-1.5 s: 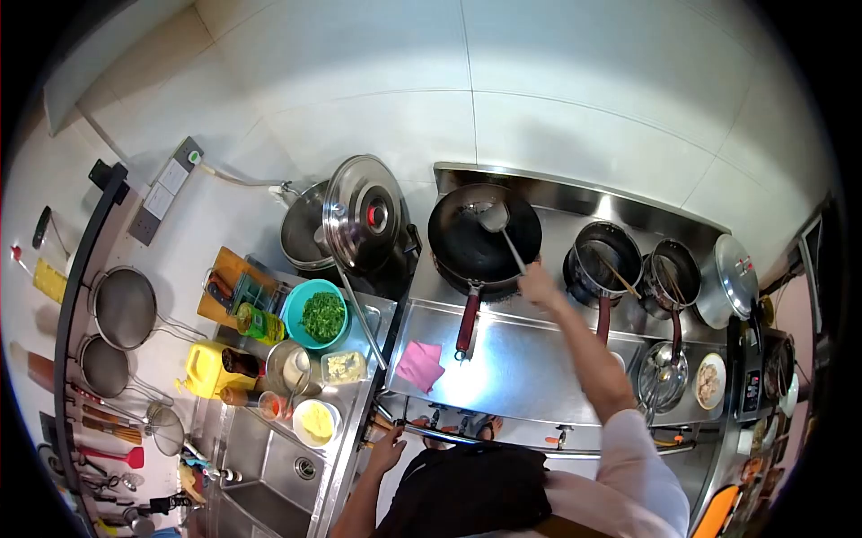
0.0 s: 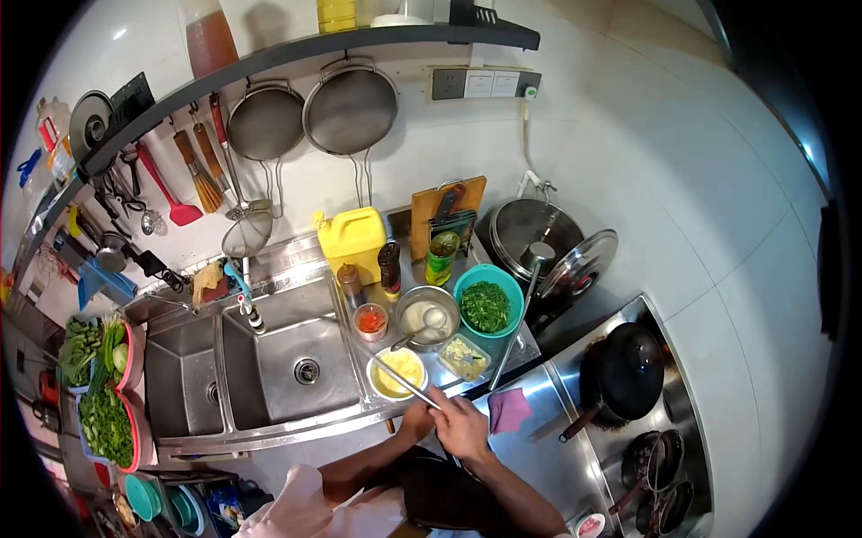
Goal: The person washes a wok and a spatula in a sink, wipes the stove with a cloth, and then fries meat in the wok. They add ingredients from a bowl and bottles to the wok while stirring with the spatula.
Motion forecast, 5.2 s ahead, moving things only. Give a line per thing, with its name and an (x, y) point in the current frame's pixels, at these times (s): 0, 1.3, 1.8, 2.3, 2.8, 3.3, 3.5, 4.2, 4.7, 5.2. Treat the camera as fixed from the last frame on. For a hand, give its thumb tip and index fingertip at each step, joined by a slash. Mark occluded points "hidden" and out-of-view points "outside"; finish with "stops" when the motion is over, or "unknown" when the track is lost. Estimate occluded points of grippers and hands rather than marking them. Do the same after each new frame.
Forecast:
long metal spatula: (397, 377) (494, 339) (487, 348) (481, 356) (583, 399) (620, 419) (624, 427) (615, 420) (508, 372) (577, 382)
small metal ladle: (424, 325) (428, 330) (432, 327) (423, 307) (578, 333) (634, 374) (630, 369) (633, 362) (475, 315) (425, 331)
left hand: (440, 407)/(440, 396) (414, 317)/(416, 319) (409, 312)/(413, 318) (380, 292)/(389, 300) (565, 324)/(568, 328) (651, 373)/(646, 372) (646, 371)/(641, 371) (630, 349)/(631, 351) (447, 338)/(453, 335) (411, 344)/(411, 342)
right hand: (438, 409)/(437, 387) (493, 429)/(499, 413) unknown

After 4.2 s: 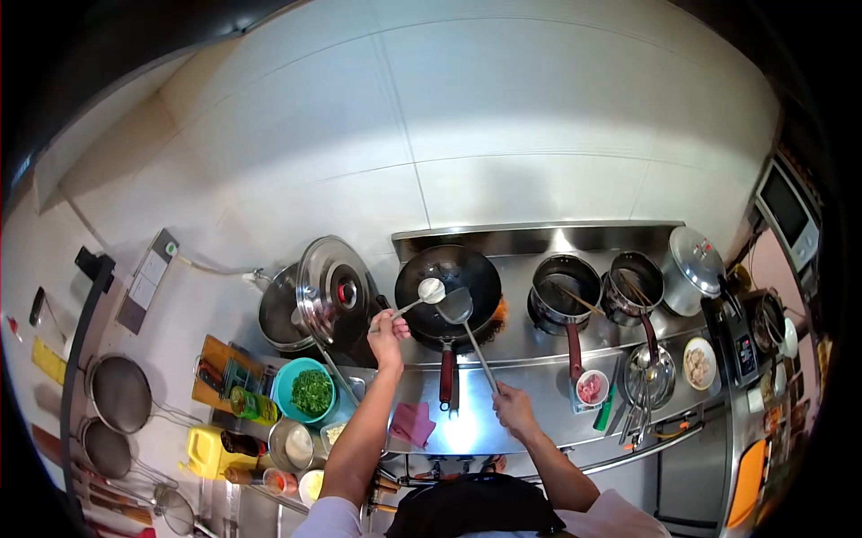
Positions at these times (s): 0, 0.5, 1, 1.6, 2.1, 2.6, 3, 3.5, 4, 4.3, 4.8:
long metal spatula: (471, 339) (336, 427) (379, 376) (441, 333) (472, 318) (467, 333) (493, 318) (487, 312) (453, 299) (450, 341) (462, 329)
small metal ladle: (422, 297) (292, 419) (302, 452) stops
small white bowl: (591, 387) (591, 387) (591, 387) (591, 387) (591, 387) (591, 387) (591, 387) (575, 398) (431, 452) (374, 402) (433, 289)
pink meat slices: (590, 389) (590, 389) (590, 389) (590, 389) (590, 389) (590, 389) (590, 389) (575, 399) (431, 453) (374, 403) (396, 369)
left hand: (383, 311)/(390, 309) (279, 460)/(282, 453) (294, 474)/(296, 472) (442, 388)/(445, 386) (435, 389)/(440, 388) (473, 440)/(475, 434) (573, 410)/(570, 407) (569, 401)/(560, 395) (426, 459)/(426, 450) (368, 408)/(369, 399) (443, 294)/(427, 279)
right hand: (496, 392)/(496, 380) (385, 453)/(375, 448) (415, 410)/(411, 409) (481, 341)/(484, 349) (499, 336)/(506, 338) (495, 346)/(499, 349) (526, 331)/(530, 336) (524, 317)/(530, 321) (454, 344)/(450, 345) (466, 365)/(464, 371) (481, 373)/(479, 373)

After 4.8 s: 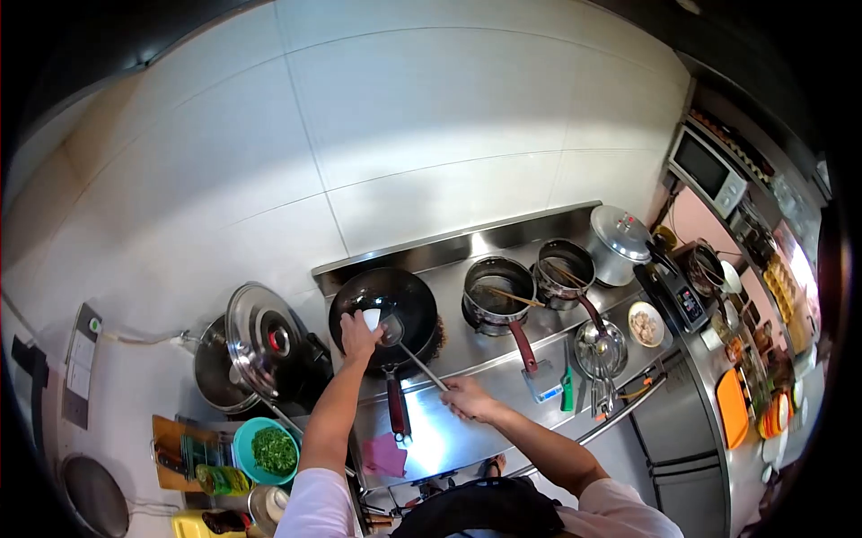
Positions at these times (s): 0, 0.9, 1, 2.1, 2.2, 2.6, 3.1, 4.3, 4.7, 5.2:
long metal spatula: (411, 355) (407, 345) (414, 343) (400, 351) (401, 356) (407, 345) (410, 338) (414, 348) (422, 351) (413, 341)
small white bowl: (369, 320) (313, 403) (319, 416) (446, 437) stops
pink meat slices: (353, 410) (372, 339) (377, 335) (371, 344) (364, 350) (367, 342) (379, 340) (382, 339) (388, 343) (368, 342)
left hand: (379, 323)/(360, 311) (296, 408)/(302, 399) (302, 422)/(309, 412) (433, 435)/(437, 430) (430, 439)/(435, 436) (418, 476)/(421, 475) (407, 500)/(411, 496) outside outside outside
right hand: (442, 393)/(439, 394) (457, 371)/(440, 354) (462, 372)/(444, 354) (445, 377)/(434, 358) (445, 383)/(432, 365) (442, 368)/(429, 347) (445, 357)/(436, 348) (456, 364)/(444, 353) (467, 363)/(453, 355) (458, 355)/(446, 344)

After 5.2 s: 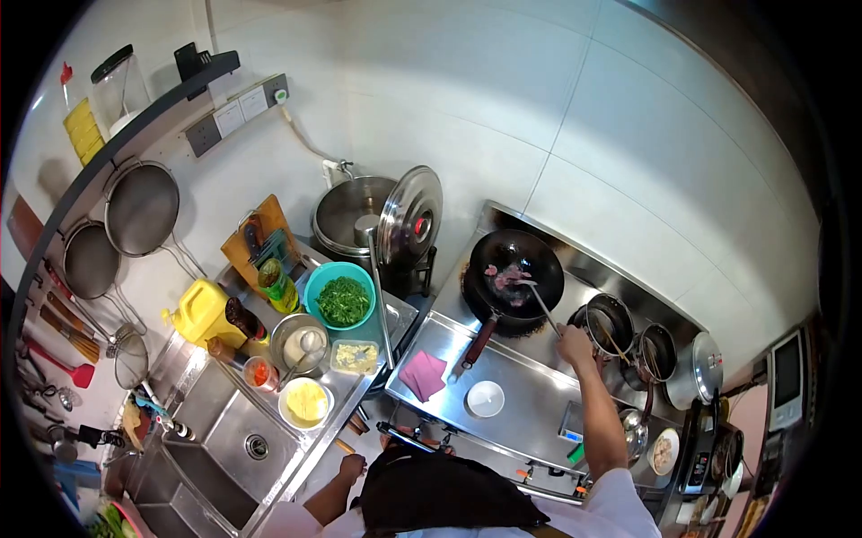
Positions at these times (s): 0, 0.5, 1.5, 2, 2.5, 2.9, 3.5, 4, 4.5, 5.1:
long metal spatula: (541, 304) (536, 307) (545, 316) (524, 294) (537, 302) (531, 304) (533, 298) stops
right hand: (563, 339)/(560, 325) (558, 342)/(556, 331) (573, 341)/(565, 328) (553, 329)/(546, 311) (554, 340)/(553, 324) (552, 341)/(550, 329) (547, 330)/(548, 321) stops

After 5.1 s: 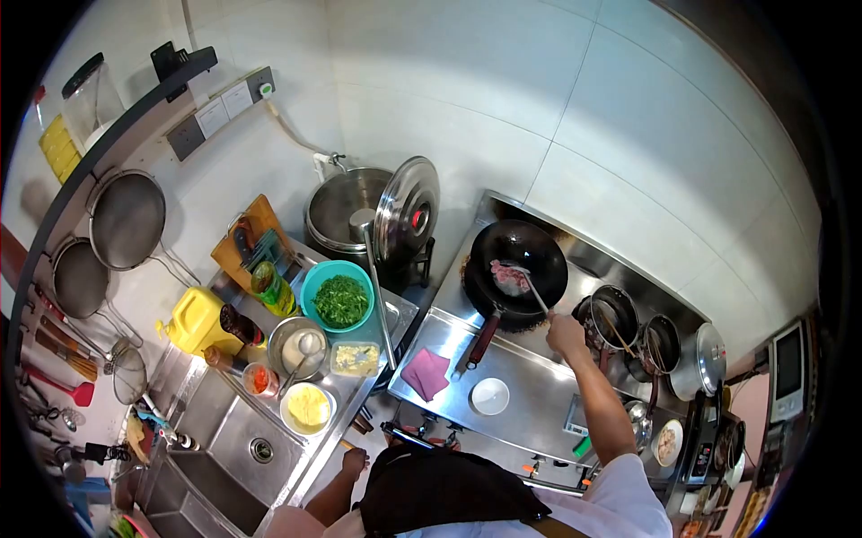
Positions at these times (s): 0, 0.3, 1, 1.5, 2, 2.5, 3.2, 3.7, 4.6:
long metal spatula: (535, 292) (532, 299) (533, 290) (543, 305) (547, 281) (531, 314) (557, 307) (565, 291) (525, 296)
pink meat slices: (509, 277) (508, 275) (507, 277) (518, 291) (510, 255) (513, 285) (521, 289) (516, 267) (506, 260)
right hand: (554, 322)/(553, 317) (553, 329)/(551, 319) (552, 317)/(551, 310) (571, 333)/(567, 325) (555, 324)/(556, 313) (561, 347)/(554, 335) (587, 336)/(576, 321) (587, 315)/(584, 316) (551, 323)/(546, 321)

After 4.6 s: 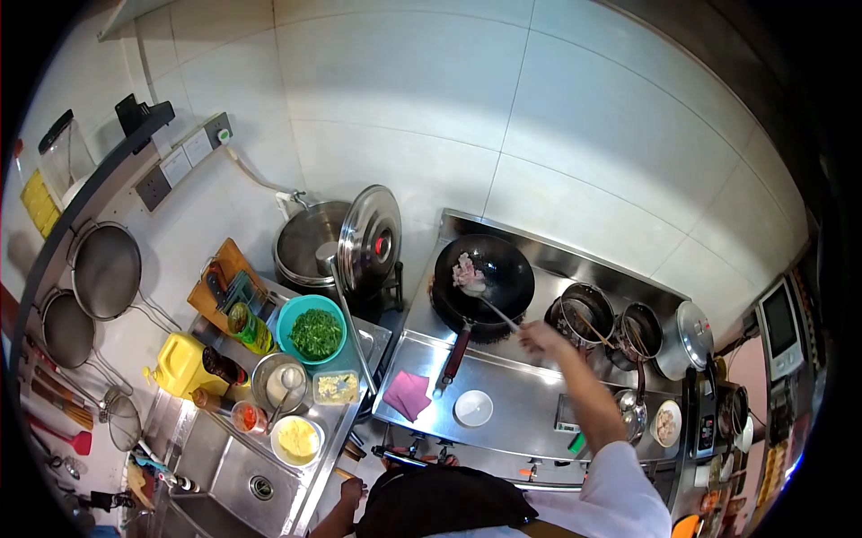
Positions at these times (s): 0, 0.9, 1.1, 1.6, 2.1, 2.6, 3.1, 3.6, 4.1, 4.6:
long metal spatula: (492, 307) (505, 319) (508, 301) (517, 324) (502, 304) (512, 327) (530, 305) (516, 287) (518, 313) (498, 307)
pink meat slices: (467, 274) (474, 288) (478, 285) (486, 299) (480, 282) (486, 295) (487, 292) (485, 297) (484, 302) (482, 286)
right hand: (521, 329)/(516, 327) (540, 351)/(538, 342) (526, 338)/(523, 329) (553, 348)/(549, 343) (521, 337)/(520, 327) (548, 344)/(546, 342) (552, 320)/(547, 309) (524, 293)/(523, 297) (553, 333)/(547, 326) (525, 338)/(520, 324)

